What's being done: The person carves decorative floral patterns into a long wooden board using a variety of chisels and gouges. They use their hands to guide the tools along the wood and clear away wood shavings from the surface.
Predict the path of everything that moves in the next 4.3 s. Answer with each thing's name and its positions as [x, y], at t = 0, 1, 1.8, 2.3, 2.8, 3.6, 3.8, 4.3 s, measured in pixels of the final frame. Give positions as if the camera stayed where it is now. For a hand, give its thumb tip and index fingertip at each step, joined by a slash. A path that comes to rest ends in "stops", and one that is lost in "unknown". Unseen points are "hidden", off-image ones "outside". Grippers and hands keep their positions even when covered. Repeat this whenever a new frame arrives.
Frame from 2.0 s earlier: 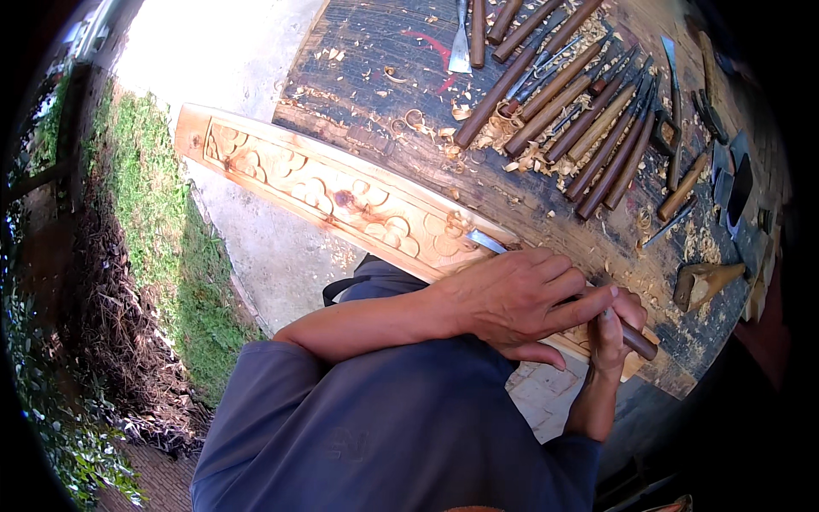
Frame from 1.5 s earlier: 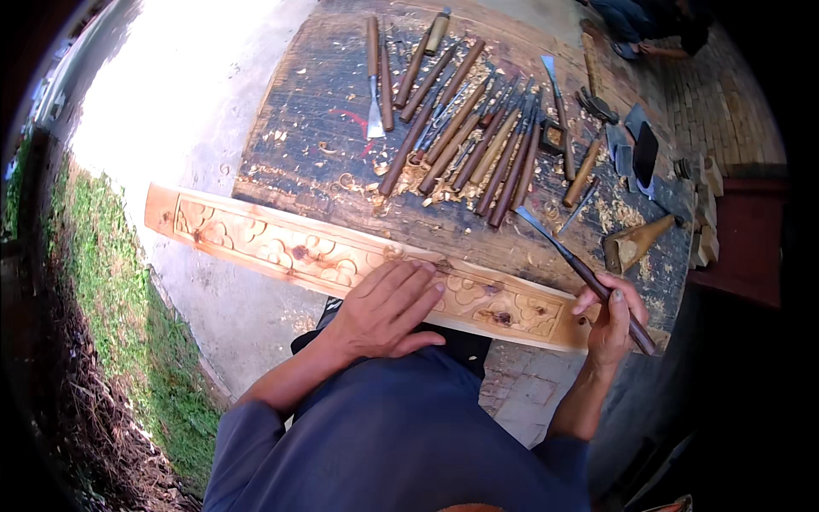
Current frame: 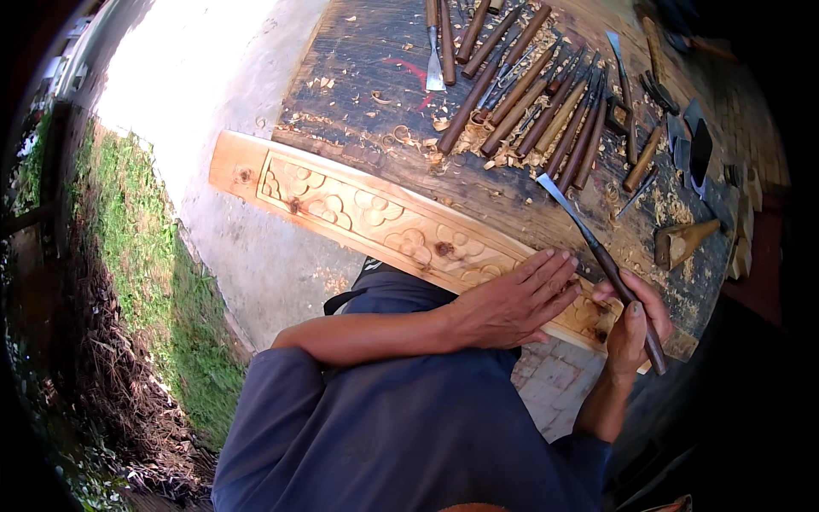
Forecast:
long flat chisel with dark wooden handle: [609, 268] [563, 290] [578, 294] [575, 290] [576, 290] [574, 290] [572, 290] [568, 287]
left hand: [550, 340]/[575, 288] [539, 335]/[581, 273] [556, 333]/[597, 271] [557, 329]/[592, 261] [561, 326]/[594, 266] [560, 333]/[599, 265] [560, 333]/[596, 264] [558, 334]/[590, 263]
right hand: [636, 306]/[623, 270] [589, 309]/[574, 291] [601, 306]/[582, 291] [596, 298]/[578, 286] [592, 296]/[578, 288] [596, 296]/[581, 289] [593, 295]/[578, 291] [589, 294]/[573, 288]

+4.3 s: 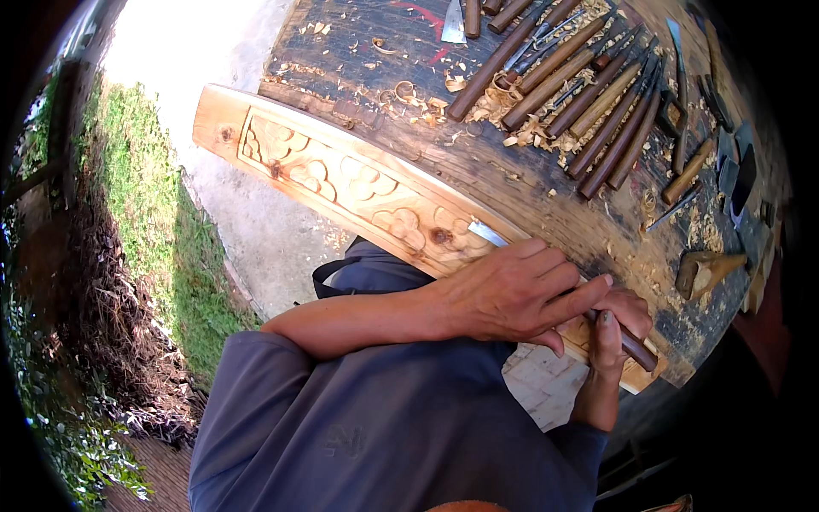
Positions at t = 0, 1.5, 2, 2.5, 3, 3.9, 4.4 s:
long flat chisel with dark wooden handle: [578, 301] [576, 300] [570, 298] [568, 292] [573, 376] [597, 328] [601, 320]
left hand: [556, 348]/[610, 282] [560, 354]/[616, 284] [560, 354]/[608, 276] [561, 352]/[603, 277] [537, 368]/[579, 362] [518, 341]/[544, 277] [577, 360]/[629, 305]
right hand: [600, 315]/[585, 300] [598, 318]/[586, 307] [590, 313]/[574, 301] [589, 311]/[577, 298] [568, 390]/[583, 365] [611, 351]/[602, 319] [619, 334]/[605, 315]

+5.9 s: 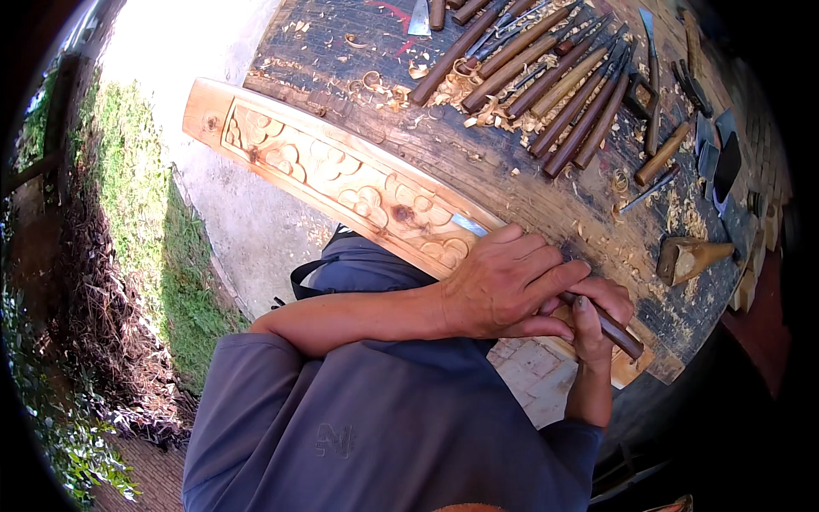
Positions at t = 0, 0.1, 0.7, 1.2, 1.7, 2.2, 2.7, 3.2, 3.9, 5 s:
long carved wooden board: [404, 211] [404, 211] [404, 211] [404, 211] [404, 211] [404, 211] [404, 211] [404, 211] [404, 211] [454, 233]
long flat chisel with dark wooden handle: [555, 287] [564, 291] [568, 288] [557, 282] [554, 281] [561, 286] [561, 285] [552, 282] [552, 281] [699, 166]
left hand: [560, 338]/[588, 263] [561, 343]/[595, 270] [563, 346]/[602, 270] [566, 331]/[589, 264] [559, 336]/[587, 265] [559, 353]/[598, 268] [559, 358]/[598, 265] [562, 356]/[594, 260] [562, 351]/[590, 263] [412, 258]/[402, 149]
right hand: [573, 299]/[562, 285] [581, 302]/[570, 287] [587, 301]/[578, 288] [576, 294]/[566, 283] [571, 298]/[562, 282] [582, 300]/[570, 284] [579, 298]/[572, 285] [571, 295]/[563, 282] [558, 298]/[558, 283] [700, 164]/[696, 150]

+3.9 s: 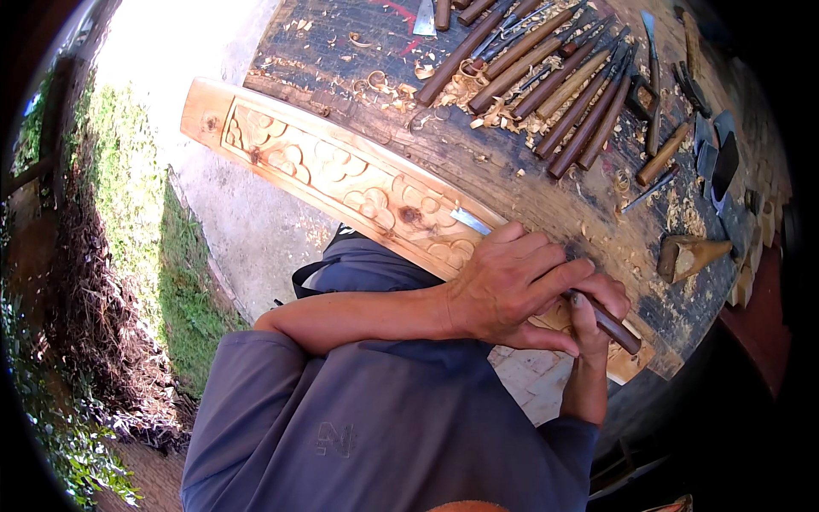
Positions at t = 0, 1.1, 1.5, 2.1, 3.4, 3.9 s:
long carved wooden board: [411, 212] [457, 234] [466, 232] [488, 233] stops
long flat chisel with dark wooden handle: [555, 282] [697, 167] [697, 162] [622, 142] [651, 304] [590, 296]
left hand: [567, 350]/[593, 264] [416, 261]/[405, 152] [452, 272]/[441, 173] [367, 245]/[393, 134] [494, 358]/[517, 327] [569, 340]/[625, 283]
right hand: [562, 298]/[562, 283] [698, 164]/[694, 150] [692, 162]/[693, 147] [593, 150]/[624, 159] [689, 357]/[656, 284] [618, 327]/[596, 292]

